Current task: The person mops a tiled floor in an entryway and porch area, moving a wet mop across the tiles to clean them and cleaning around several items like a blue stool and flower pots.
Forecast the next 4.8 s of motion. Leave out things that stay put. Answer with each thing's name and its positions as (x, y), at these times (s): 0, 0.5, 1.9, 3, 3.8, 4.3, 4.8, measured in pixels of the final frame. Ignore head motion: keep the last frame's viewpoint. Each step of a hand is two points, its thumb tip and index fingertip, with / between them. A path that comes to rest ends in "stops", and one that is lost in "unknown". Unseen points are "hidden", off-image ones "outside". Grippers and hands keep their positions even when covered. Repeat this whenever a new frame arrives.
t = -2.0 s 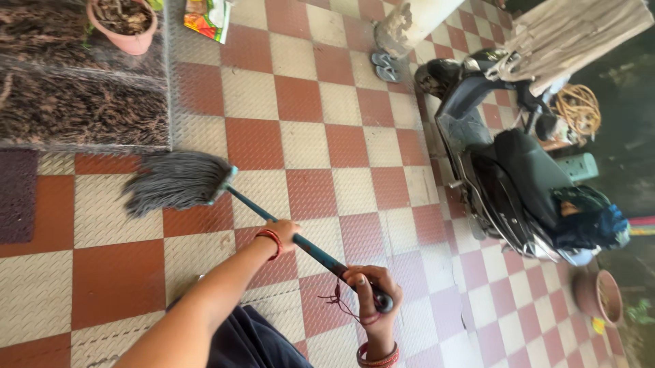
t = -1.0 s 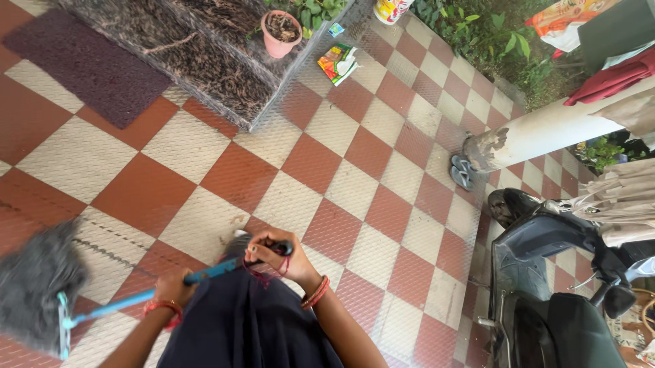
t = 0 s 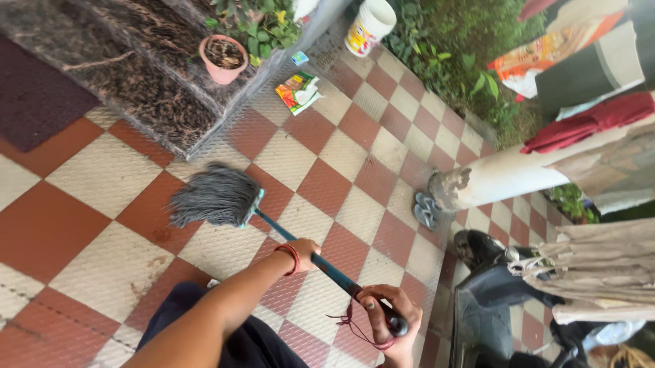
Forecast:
string mop with blue handle: (274, 225) (196, 320) (177, 335) (271, 359) outside (195, 312) (219, 195)
left hand: (315, 265)/(313, 261) (273, 300)/(265, 291) (244, 351)/(245, 328) (265, 350)/(255, 316) outside outside/(177, 349) (175, 312)/(171, 293)
right hand: (371, 296)/(372, 292) (365, 313)/(354, 305) outside outside outside outside (228, 277)/(228, 262)

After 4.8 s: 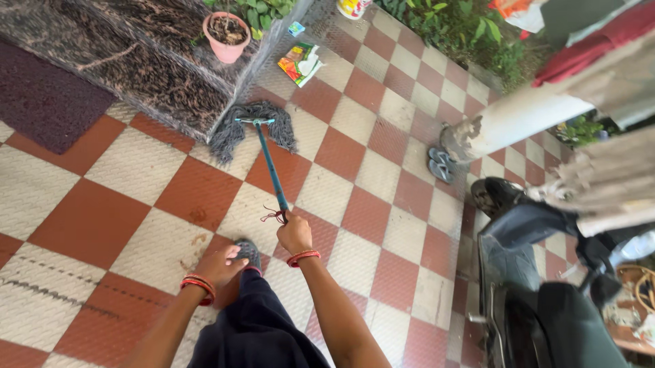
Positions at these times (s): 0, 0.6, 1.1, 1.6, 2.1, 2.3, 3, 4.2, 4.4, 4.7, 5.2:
string mop with blue handle: (267, 156) (295, 81) (291, 129) (270, 224) (276, 154) (283, 112) (299, 100) (283, 200) (309, 166) (334, 131) (360, 83)
left hand: (247, 261)/(239, 249) (264, 195)/(255, 190) (264, 230)/(260, 218) (238, 269)/(239, 255) (231, 229)/(229, 218) (223, 206)/(221, 198) (231, 204)/(230, 198) (247, 227)/(249, 220) (266, 201)/(265, 195) (286, 178)/(283, 172) (325, 145)/(320, 143)
right hand: (287, 227)/(284, 215) (300, 145)/(301, 137) (314, 224)/(312, 204) outside/(310, 347) (298, 260)/(301, 243) (293, 201)/(294, 190) (319, 188)/(323, 176) (261, 330)/(273, 327) (295, 269)/(304, 267) (335, 201)/(339, 202) (370, 140)/(371, 141)

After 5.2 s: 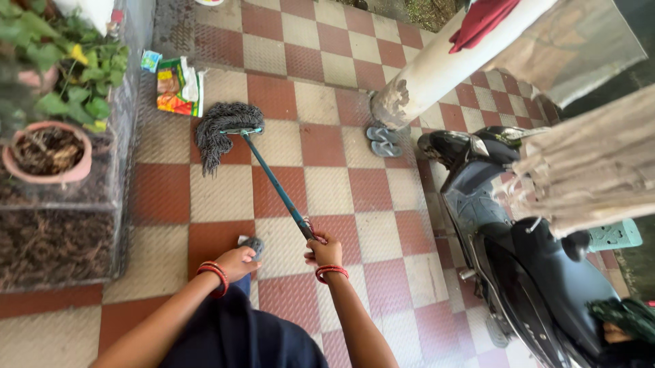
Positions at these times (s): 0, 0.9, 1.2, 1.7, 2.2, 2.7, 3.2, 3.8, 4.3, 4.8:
string mop with blue handle: (266, 170) (259, 208) (241, 236) (227, 191) (214, 95) (239, 126) (243, 168) (226, 82) (274, 77) (329, 125)
green and orange packet: (179, 88) (179, 88) (179, 88) (179, 88) (194, 12) (201, 57) stops
left hand: (260, 264)/(253, 254) (318, 273)/(319, 264) (296, 286)/(295, 277) (275, 233)/(272, 226) (238, 154)/(240, 147) (285, 190)/(288, 188) (285, 238)/(287, 221) (246, 142)/(247, 130) (282, 133)/(284, 129) (336, 186)/(327, 178)
right hand: (310, 240)/(311, 234) (376, 316)/(362, 286) (351, 337)/(335, 305) (319, 265)/(311, 243) (255, 175)/(260, 165) (329, 225)/(319, 199) (323, 270)/(322, 248) (270, 137)/(275, 127) (307, 119)/(306, 120) (333, 153)/(345, 153)

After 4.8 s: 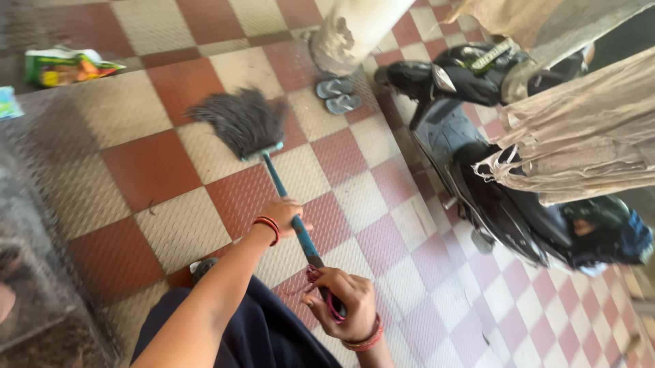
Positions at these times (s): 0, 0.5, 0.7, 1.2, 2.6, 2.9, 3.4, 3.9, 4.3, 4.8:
string mop with blue handle: (278, 186) (255, 350) outside outside (374, 153) (345, 253) (336, 323) (273, 158) (339, 77) (351, 81)
left hand: (309, 228)/(295, 219) (306, 311)/(296, 308) (287, 350)/(274, 349) (252, 320)/(241, 321) (388, 154)/(380, 153) (349, 213)/(340, 211) (312, 275)/(306, 273) (293, 161)/(290, 155) (351, 121)/(353, 117) (375, 115)/(370, 115)
right hand: (304, 298)/(319, 285) outside outside (333, 334)/(349, 334) (521, 112)/(492, 127) (452, 146)/(433, 161) (382, 237)/(372, 243) (386, 126)/(377, 135) (442, 111)/(427, 120) (488, 76)/(464, 84)

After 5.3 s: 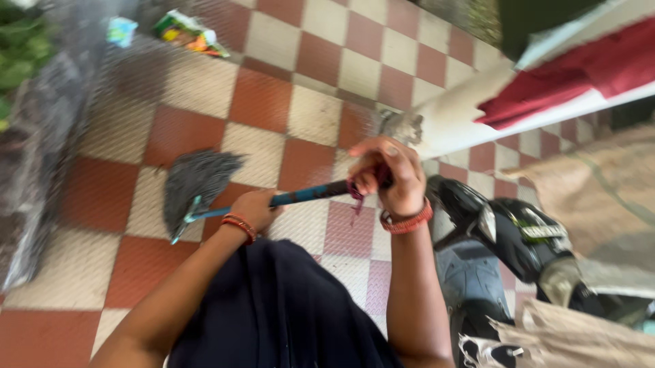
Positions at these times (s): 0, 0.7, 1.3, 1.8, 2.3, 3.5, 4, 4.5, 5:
string mop with blue handle: (217, 213) (121, 287) (302, 232) (382, 338) (303, 337) outside outside outside outside
left hand: (284, 208)/(278, 205) (185, 251)/(185, 243) (332, 265)/(337, 258) outside (360, 345)/(354, 331) outside outside outside outside
right hand: (393, 147)/(358, 153) (228, 231)/(221, 231) (428, 350)/(408, 346) outside outside outside outside outside outside

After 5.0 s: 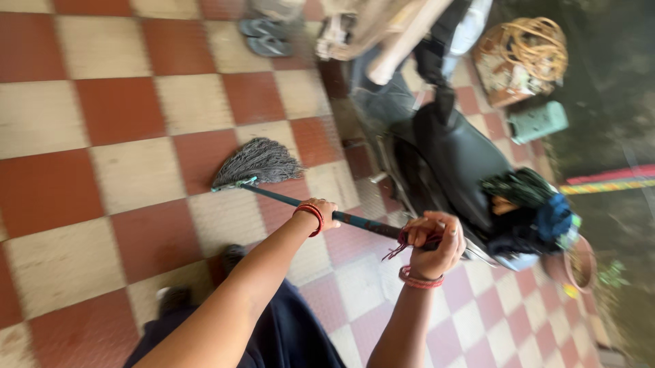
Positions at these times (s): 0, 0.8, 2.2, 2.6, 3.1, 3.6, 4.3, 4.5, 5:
string mop with blue handle: (278, 197) outside (343, 189) (291, 197) (25, 269) outside (246, 202) (319, 207) (339, 236)
left hand: (339, 224)/(333, 214) (71, 337)/(60, 341) (369, 236)/(369, 230) (355, 225)/(351, 211) (157, 238)/(145, 237) (52, 335)/(43, 324) (290, 235)/(297, 226) (345, 248)/(349, 245) (390, 268)/(384, 258)
right hand: (460, 227)/(430, 218) (55, 313)/(39, 313) (454, 261)/(431, 267) (487, 228)/(456, 223) (219, 199)/(208, 208) (55, 321)/(58, 336) (370, 278)/(353, 282) (434, 308)/(414, 307) (527, 305)/(499, 295)

